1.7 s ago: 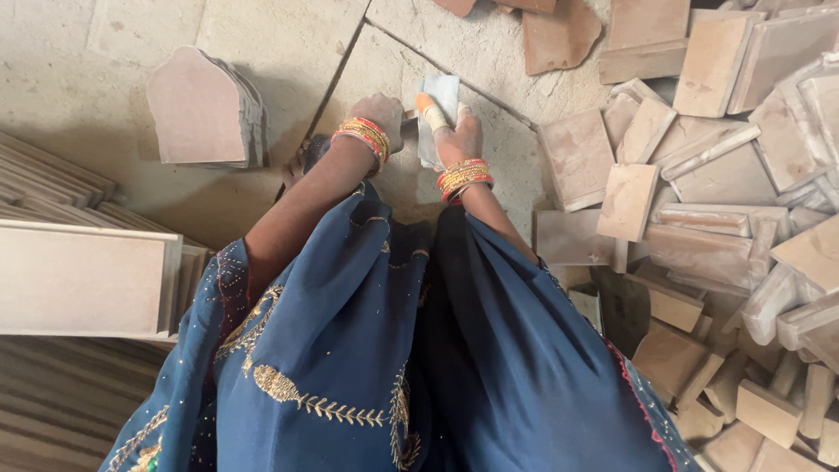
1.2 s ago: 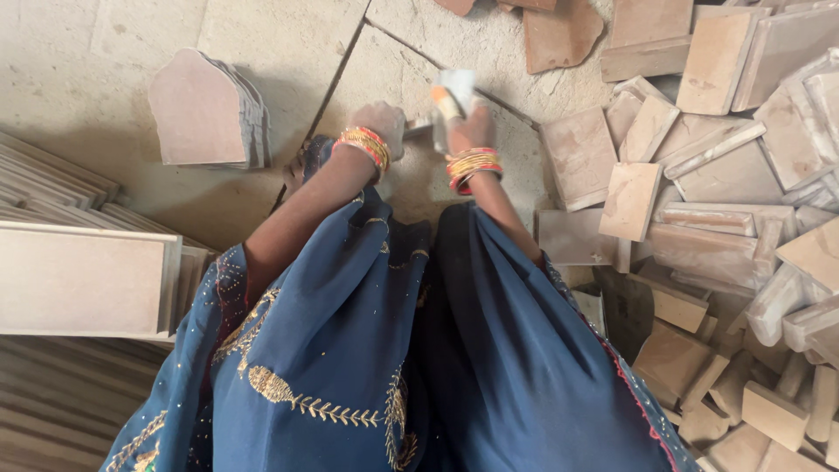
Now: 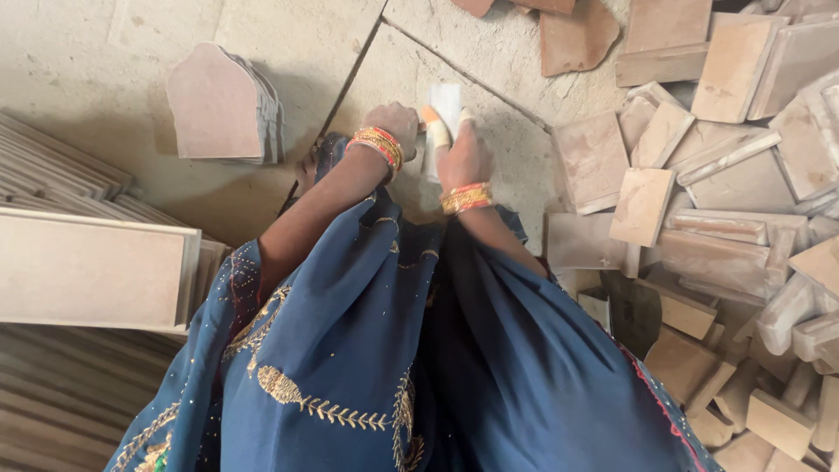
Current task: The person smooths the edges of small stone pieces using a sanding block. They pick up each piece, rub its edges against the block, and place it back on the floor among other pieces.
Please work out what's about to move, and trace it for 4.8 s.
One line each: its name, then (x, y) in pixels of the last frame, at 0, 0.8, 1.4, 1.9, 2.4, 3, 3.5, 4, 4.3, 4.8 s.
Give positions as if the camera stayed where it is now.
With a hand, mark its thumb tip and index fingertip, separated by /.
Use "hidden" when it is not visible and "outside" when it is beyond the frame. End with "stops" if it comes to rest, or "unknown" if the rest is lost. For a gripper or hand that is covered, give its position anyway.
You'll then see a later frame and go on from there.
gray rectangular sanding block: (444, 127) (457, 115) (479, 119) (482, 127) (452, 124) (431, 115) (464, 125) (463, 120) (463, 141) (466, 136)
left hand: (410, 148)/(404, 135) (409, 151)/(406, 138) (403, 146)/(402, 138) (397, 142)/(389, 125) (422, 131)/(430, 121) (420, 121)/(417, 116) (422, 128)/(439, 123) stops
right hand: (442, 129)/(463, 125) (451, 108)/(471, 106) (467, 103)/(481, 110) (463, 125)/(484, 116) (453, 152)/(469, 114) (445, 145)/(440, 121) (458, 142)/(457, 111) (466, 136)/(464, 117) (475, 124)/(464, 133) (468, 131)/(489, 127)

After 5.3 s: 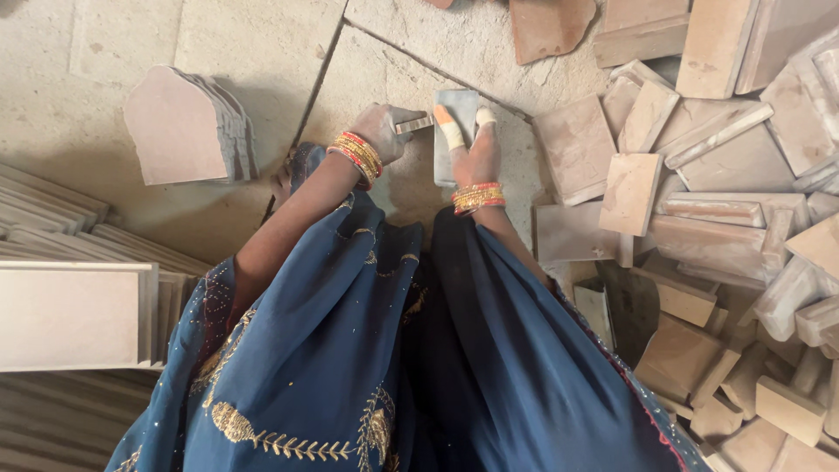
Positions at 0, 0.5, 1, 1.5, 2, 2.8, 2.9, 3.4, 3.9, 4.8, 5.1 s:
gray rectangular sanding block: (455, 136) (448, 126) (448, 113) (467, 145) (441, 107) (453, 113) (457, 113) (442, 116) (439, 115) (432, 137) (437, 110)
right hand: (449, 124)/(477, 112) (448, 131)/(470, 125) (461, 127)/(469, 116) (468, 140)/(488, 139) (455, 121)/(459, 113) (450, 99)/(465, 91) (457, 97)/(472, 82) (441, 102)/(462, 90) (442, 101)/(461, 87) (436, 132)/(461, 112) (439, 109)/(454, 98)

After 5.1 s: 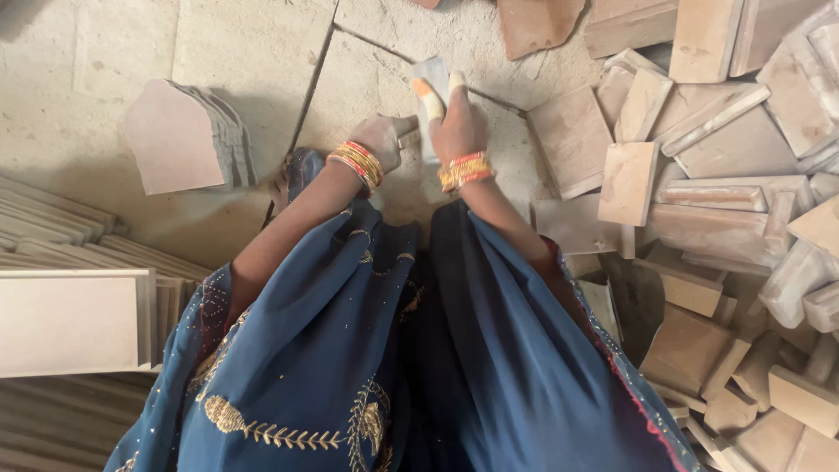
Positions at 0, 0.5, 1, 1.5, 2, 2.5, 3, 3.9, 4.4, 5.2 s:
gray rectangular sanding block: (434, 110) (426, 112) (424, 108) (415, 112) (445, 147) (441, 149) (438, 147) (432, 150) (448, 143) (439, 125)
left hand: (393, 141)/(416, 122) (397, 144)/(405, 137) (392, 146)/(410, 132) (401, 141)/(403, 138) (395, 136)/(419, 119) (397, 141)/(422, 124) (400, 137)/(421, 120) (394, 139)/(417, 124) (400, 134)/(423, 116) (400, 138)/(419, 126)
right hand: (436, 109)/(451, 98) (428, 109)/(446, 82) (433, 110)/(444, 100) (426, 118)/(434, 106) (438, 131)/(442, 122) (426, 130)/(435, 122) (433, 138)/(458, 122) (427, 136)/(454, 118) (439, 125)/(451, 115) (439, 117)/(458, 90)

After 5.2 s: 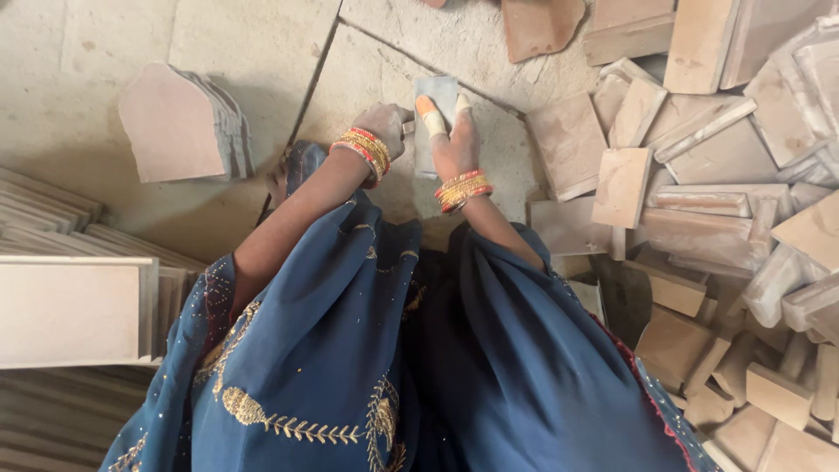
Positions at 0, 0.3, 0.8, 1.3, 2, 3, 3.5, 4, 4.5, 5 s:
gray rectangular sanding block: (435, 125) (435, 126) (421, 141) (427, 120) (424, 135) (449, 150) (423, 130) (446, 150) (422, 116) (449, 111)
left hand: (395, 136)/(414, 125) (394, 137)/(411, 127) (395, 134)/(392, 131) (391, 135)/(397, 126) (389, 137)/(402, 126) (382, 130)/(402, 120) (383, 138)/(401, 125) (384, 129)/(403, 119) stops
right hand: (436, 116)/(455, 90) (423, 118)/(436, 113) (416, 118)/(431, 107) (425, 112)/(437, 101) (425, 127)/(448, 105) (443, 132)/(460, 125) (413, 109)/(430, 104) (439, 134)/(459, 125) (427, 120)/(440, 106) (454, 100)/(463, 88)

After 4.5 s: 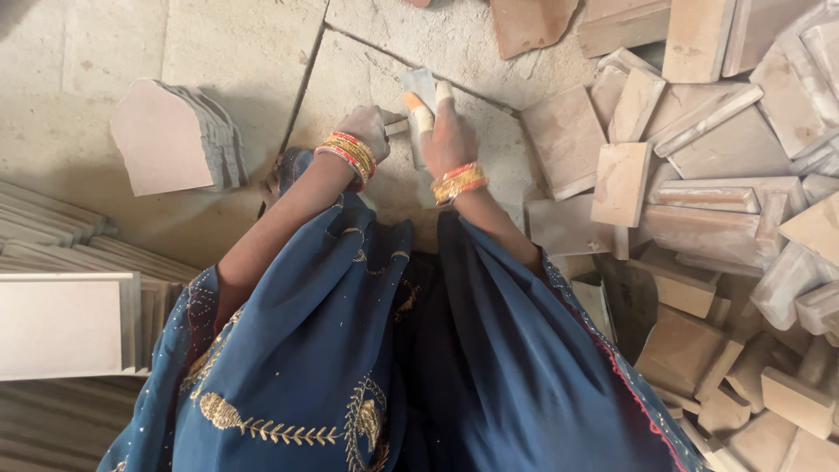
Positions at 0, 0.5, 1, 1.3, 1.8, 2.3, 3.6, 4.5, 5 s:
small flat stone tile: (396, 127) (403, 127) (406, 125) (399, 127) (394, 123) (409, 119) (446, 117) (440, 126) (448, 117)
gray rectangular sanding block: (421, 117) (448, 110) (445, 105) (444, 140) (437, 136) (452, 127) (464, 106) (458, 119) (476, 111)
left hand: (378, 135)/(406, 119) (379, 135)/(404, 117) (382, 132)/(410, 115) (379, 139)/(400, 120) (377, 133)/(395, 118) (392, 128)/(387, 121) (457, 119)/(457, 113) (456, 127)/(457, 131) (442, 125)/(456, 101)
right hand: (426, 120)/(439, 106) (452, 98)/(462, 86) (437, 88)/(461, 72) (431, 116)/(439, 110) (437, 125)/(439, 126) (448, 107)/(444, 100) (479, 143)/(472, 112) (470, 159)/(467, 136) (483, 141)/(479, 115)

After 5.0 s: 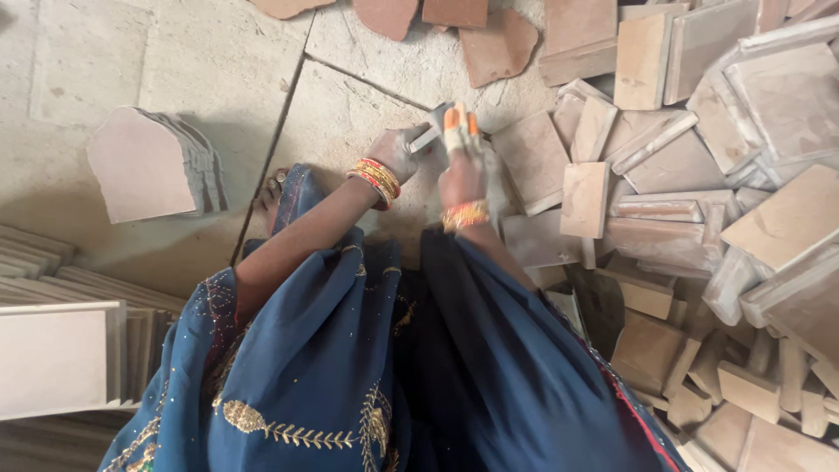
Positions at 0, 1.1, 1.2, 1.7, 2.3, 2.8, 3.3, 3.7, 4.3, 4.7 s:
small flat stone tile: (422, 140) (402, 141) (401, 141) (398, 138) (394, 136) (394, 124) (414, 125) (412, 134) (413, 136) (422, 135)
gray rectangular sanding block: (448, 134) (420, 134) (410, 143) (409, 139) (420, 123) (448, 122) (446, 118) (436, 125) (439, 142) (459, 117)
left hand: (416, 148)/(429, 125) (415, 150)/(412, 143) (421, 152)/(414, 143) (409, 141)/(416, 136) (407, 147)/(401, 134) (397, 143)/(374, 126) (398, 141)/(387, 145) (406, 142)/(414, 124) stops
right hand: (456, 162)/(451, 138) (435, 166)/(424, 130) (424, 172)/(411, 138) (423, 162)/(407, 125) (427, 140)/(418, 100) (457, 147)/(458, 134) (453, 152)/(457, 129) (438, 145)/(432, 109) (446, 173)/(449, 135) (466, 135)/(464, 113)

